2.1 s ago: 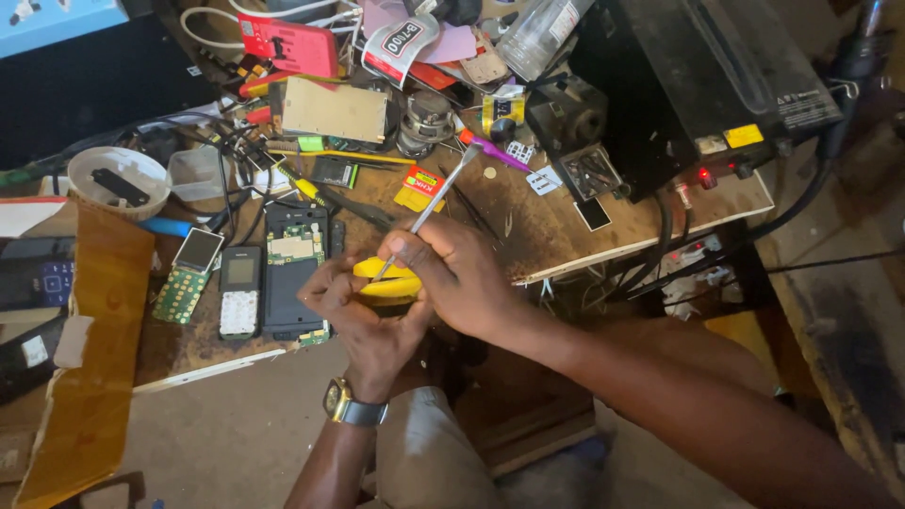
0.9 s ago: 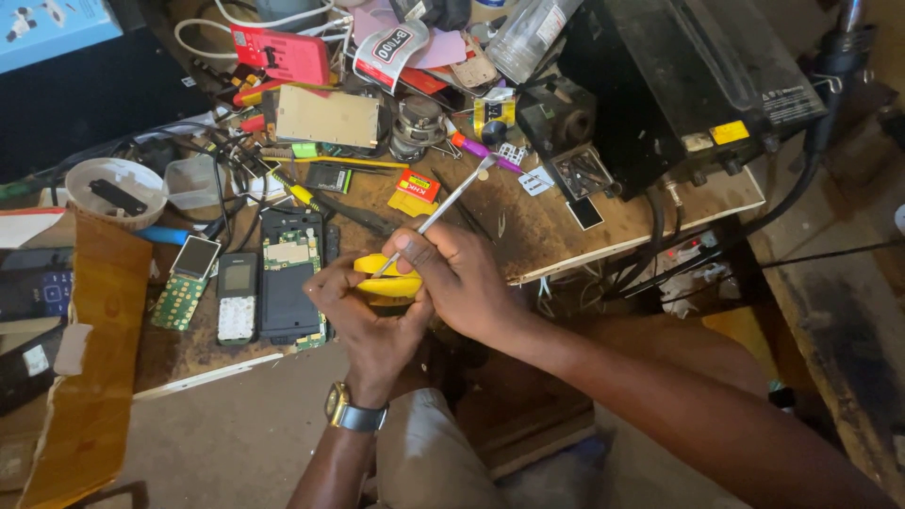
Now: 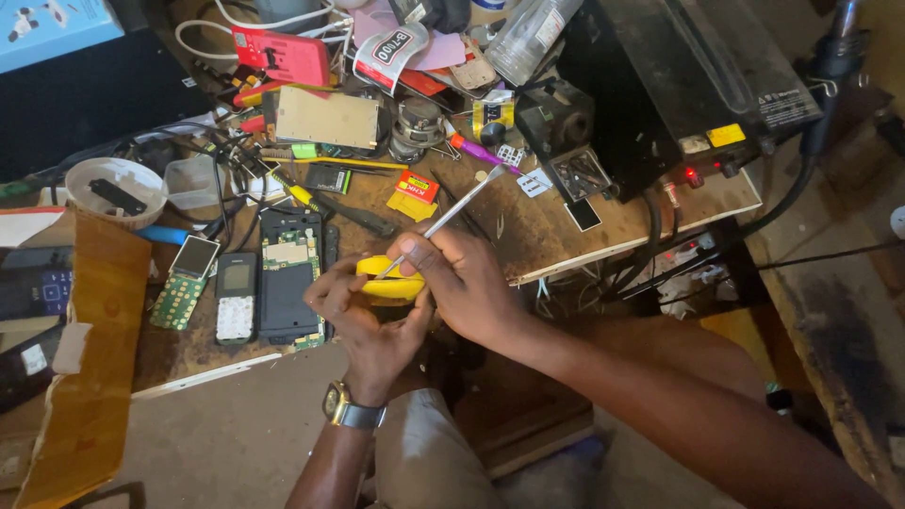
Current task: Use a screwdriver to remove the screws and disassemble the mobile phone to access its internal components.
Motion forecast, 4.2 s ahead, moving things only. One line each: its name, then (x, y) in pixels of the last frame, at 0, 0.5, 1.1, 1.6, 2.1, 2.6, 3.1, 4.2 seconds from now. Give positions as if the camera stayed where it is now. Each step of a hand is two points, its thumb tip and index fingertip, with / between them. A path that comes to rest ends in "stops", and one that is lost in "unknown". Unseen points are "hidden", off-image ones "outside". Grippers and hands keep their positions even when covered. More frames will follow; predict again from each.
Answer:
long metal pry tool: (440, 222) (450, 228) (459, 229) (473, 343) (459, 350) (471, 221) (461, 189) (468, 198)
left hand: (427, 284)/(361, 278) (429, 287)/(364, 277) (433, 285)/(373, 265) (431, 281)/(374, 256) stops
right hand: (409, 236)/(402, 254) (416, 243)/(405, 253) (418, 243)/(401, 253) (428, 311)/(412, 294) (424, 318)/(410, 298) (440, 239)/(428, 251) (436, 215)/(425, 232) (430, 230)/(425, 251)

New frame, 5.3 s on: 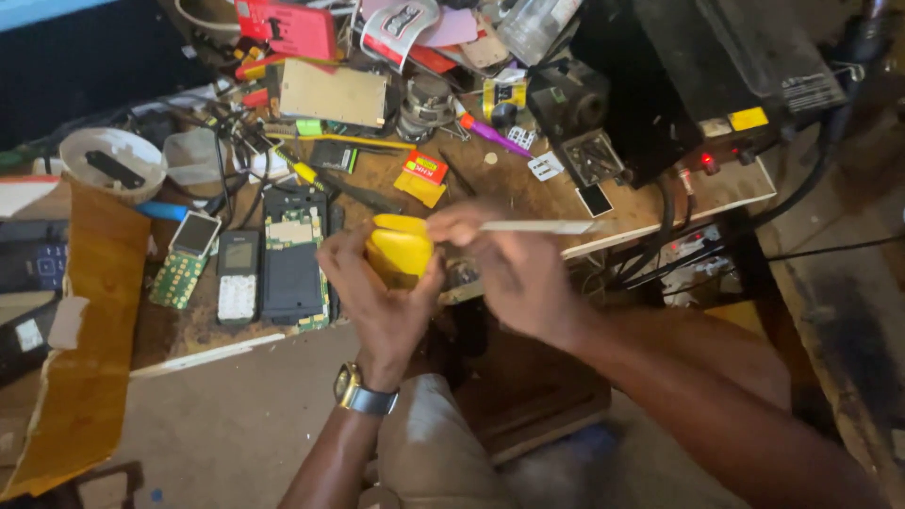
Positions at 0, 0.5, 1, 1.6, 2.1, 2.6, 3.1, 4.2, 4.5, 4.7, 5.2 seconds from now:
yellow keypad phone-like device: (400, 249) (410, 256) (413, 255) (416, 256) (414, 255) (414, 262) (420, 263) (427, 277) (426, 268) (423, 265) (415, 257)
long metal pry tool: (520, 226) (543, 216) (580, 234) (516, 307) (503, 329) (527, 287) (502, 240) (494, 196) (473, 185) (460, 185) (518, 304)
left hand: (429, 254)/(367, 220) (448, 254)/(377, 223) (453, 257)/(372, 228) (449, 259)/(390, 236) (446, 264)/(392, 241) (448, 268)/(393, 248) (452, 276)/(399, 253) (453, 292)/(408, 270) (450, 288)/(409, 263) (449, 280)/(403, 258) (441, 263)/(394, 243)
right hand: (457, 230)/(436, 233) (480, 226)/(462, 223) (504, 236)/(481, 229) (455, 275)/(447, 263) (437, 287)/(434, 282) (455, 268)/(441, 262) (451, 250)/(458, 267) (460, 232)/(446, 253) (455, 215)/(444, 232) (441, 212)/(437, 230) (453, 283)/(439, 269)

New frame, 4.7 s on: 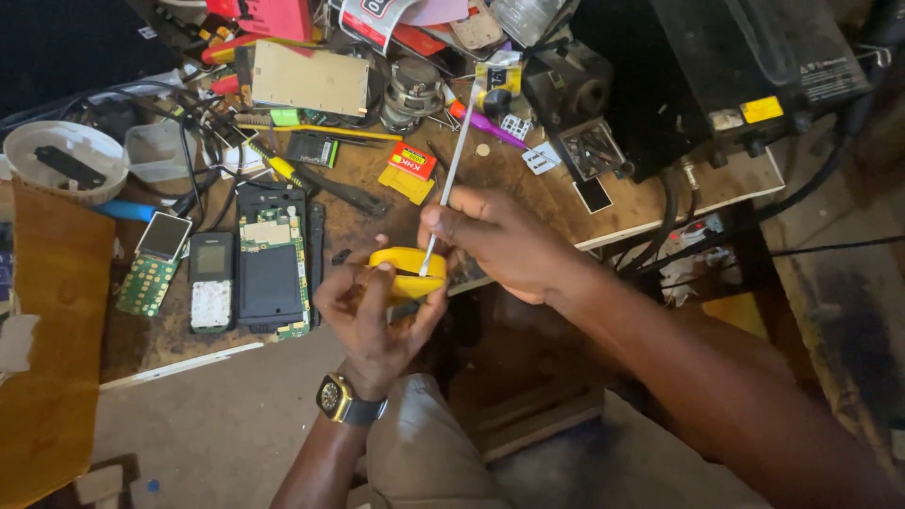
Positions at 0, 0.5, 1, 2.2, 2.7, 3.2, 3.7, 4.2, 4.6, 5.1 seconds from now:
yellow keypad phone-like device: (409, 273) (401, 263) (392, 265) (393, 261) (397, 262) (396, 269) (395, 265) (381, 266) (421, 317) (414, 379)
long metal pry tool: (448, 187) (510, 322) (455, 362) (522, 285) (488, 336) (483, 179) (487, 243) (493, 314) (658, 222) (610, 284)
left hand: (438, 287)/(386, 267) (429, 268)/(377, 250) (423, 272)/(374, 250) (425, 264)/(363, 246) (432, 280)/(371, 247) (432, 271)/(370, 251) (434, 271)/(373, 245) (415, 266)/(352, 248) (426, 309)/(406, 249) (366, 366)/(440, 297)
right hand: (427, 216)/(424, 234) (439, 299)/(423, 283) (412, 318)/(400, 300) (446, 273)/(423, 257) (435, 298)/(414, 286) (438, 230)/(429, 238) (425, 263)/(436, 271) (411, 289)/(409, 289) (532, 245)/(486, 246) (489, 325)/(454, 306)

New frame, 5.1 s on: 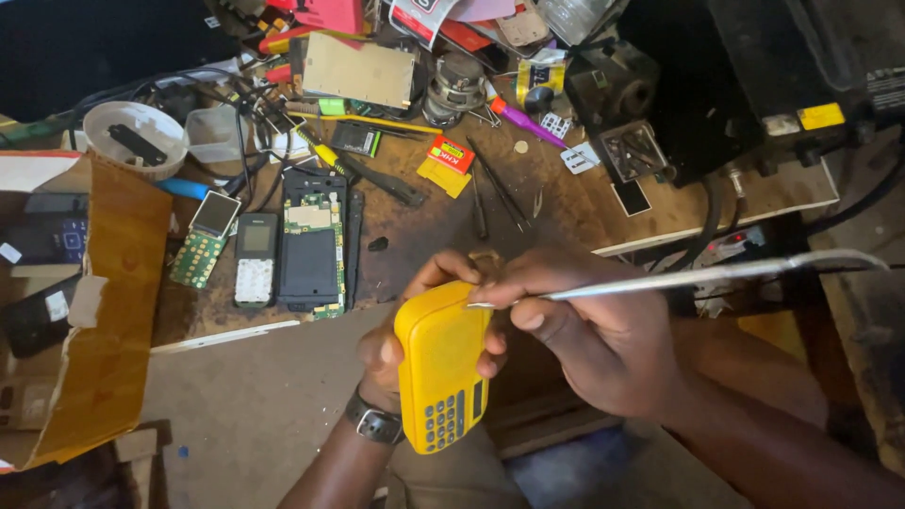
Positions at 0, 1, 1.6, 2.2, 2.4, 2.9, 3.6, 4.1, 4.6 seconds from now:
yellow keypad phone-like device: (443, 366) (466, 367) (458, 362) (451, 355) (446, 361) (433, 391) (424, 387) (423, 389) (419, 417)
long metal pry tool: (658, 281) (650, 209) (627, 202) (624, 215) (627, 220) (627, 267) (657, 325) (662, 310) (658, 348)
left hand: (397, 349)/(472, 287) (454, 362)/(485, 279) (431, 320)/(480, 269) (418, 309)/(476, 263) (406, 323)/(472, 274) (374, 382)/(465, 311) (369, 354)/(464, 323) (363, 360)/(461, 325) (351, 407)/(472, 392)
right hand: (527, 315)/(490, 295) (557, 272)/(524, 278) (535, 248)/(501, 263) (529, 253)/(497, 247) (535, 261)/(499, 253) (541, 313)/(501, 290) (535, 345)/(495, 320) (543, 324)/(508, 301) (539, 354)/(496, 326)

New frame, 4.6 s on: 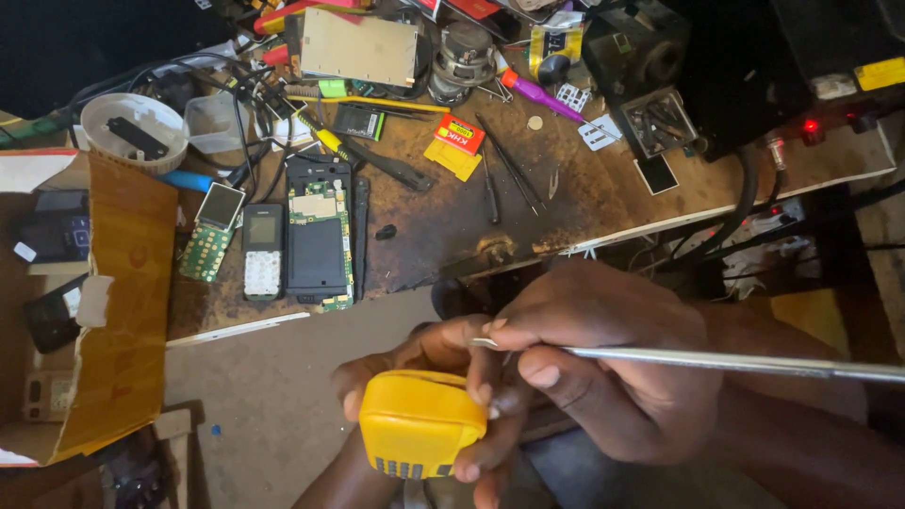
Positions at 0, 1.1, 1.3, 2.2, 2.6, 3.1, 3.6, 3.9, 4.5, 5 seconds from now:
yellow keypad phone-like device: (421, 420) (436, 442) (438, 439) (465, 262) (453, 258) stops
long metal pry tool: (690, 359) (669, 372) (667, 371) (639, 265) (579, 307) (573, 203) (573, 228) (560, 230) (545, 180) (539, 184)
left hand: (351, 409)/(478, 393) (363, 439)/(494, 434) (366, 436)/(496, 432) (492, 273)/(434, 236) (484, 267)/(426, 242) (487, 270)/(436, 253) (491, 275)/(433, 246) (492, 281)/(440, 251) (493, 282)/(436, 251) (494, 281)/(427, 244)
right hand: (547, 363)/(499, 330) (542, 375)/(491, 338) (536, 371)/(488, 342) (522, 260)/(509, 238) (495, 289)/(474, 263) (505, 235)/(483, 242) (491, 246)/(476, 247) (488, 250)/(473, 253) (489, 220)/(479, 228) (481, 221)/(469, 230)

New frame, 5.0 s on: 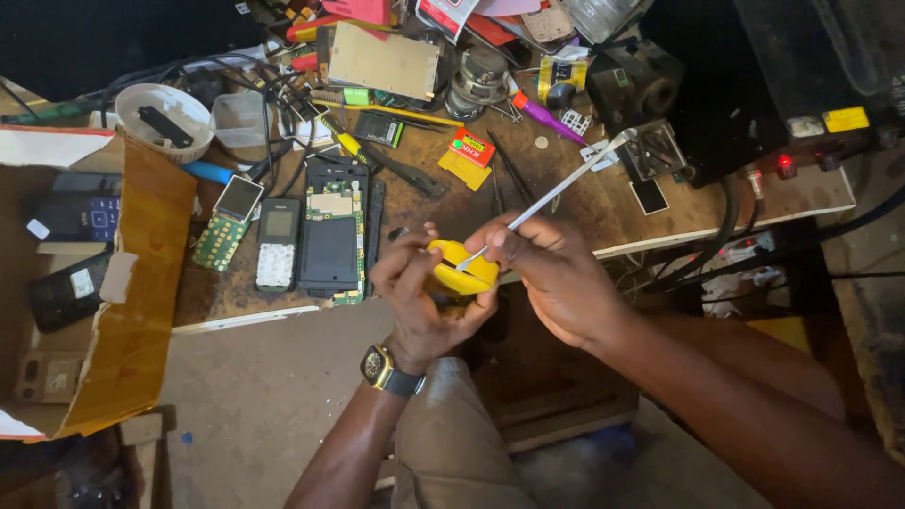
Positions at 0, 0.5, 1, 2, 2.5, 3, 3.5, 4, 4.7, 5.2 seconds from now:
yellow keypad phone-like device: (462, 269) (463, 265) (469, 275) (473, 274) (472, 274) (472, 271) (459, 270) (487, 256) (427, 257) (284, 293)
long metal pry tool: (543, 201) (551, 203) (554, 217) (558, 209) (552, 208) (551, 210) (545, 205) (585, 206) (526, 178) (327, 198)
left hand: (495, 289)/(437, 250) (497, 285)/(425, 245) (499, 297)/(435, 265) (504, 292)/(438, 269) (506, 292)/(442, 275) (505, 287)/(442, 268) (489, 287)/(428, 272) (510, 276)/(459, 236) (456, 278)/(392, 246) (330, 292)/(240, 300)
right hand: (489, 231)/(476, 238) (501, 228)/(486, 234) (510, 246)/(498, 262) (506, 240)/(497, 256) (506, 241)/(499, 262) (508, 240)/(500, 253) (497, 242)/(484, 251) (557, 219)/(532, 233) (480, 219)/(460, 228) (287, 256)/(284, 271)

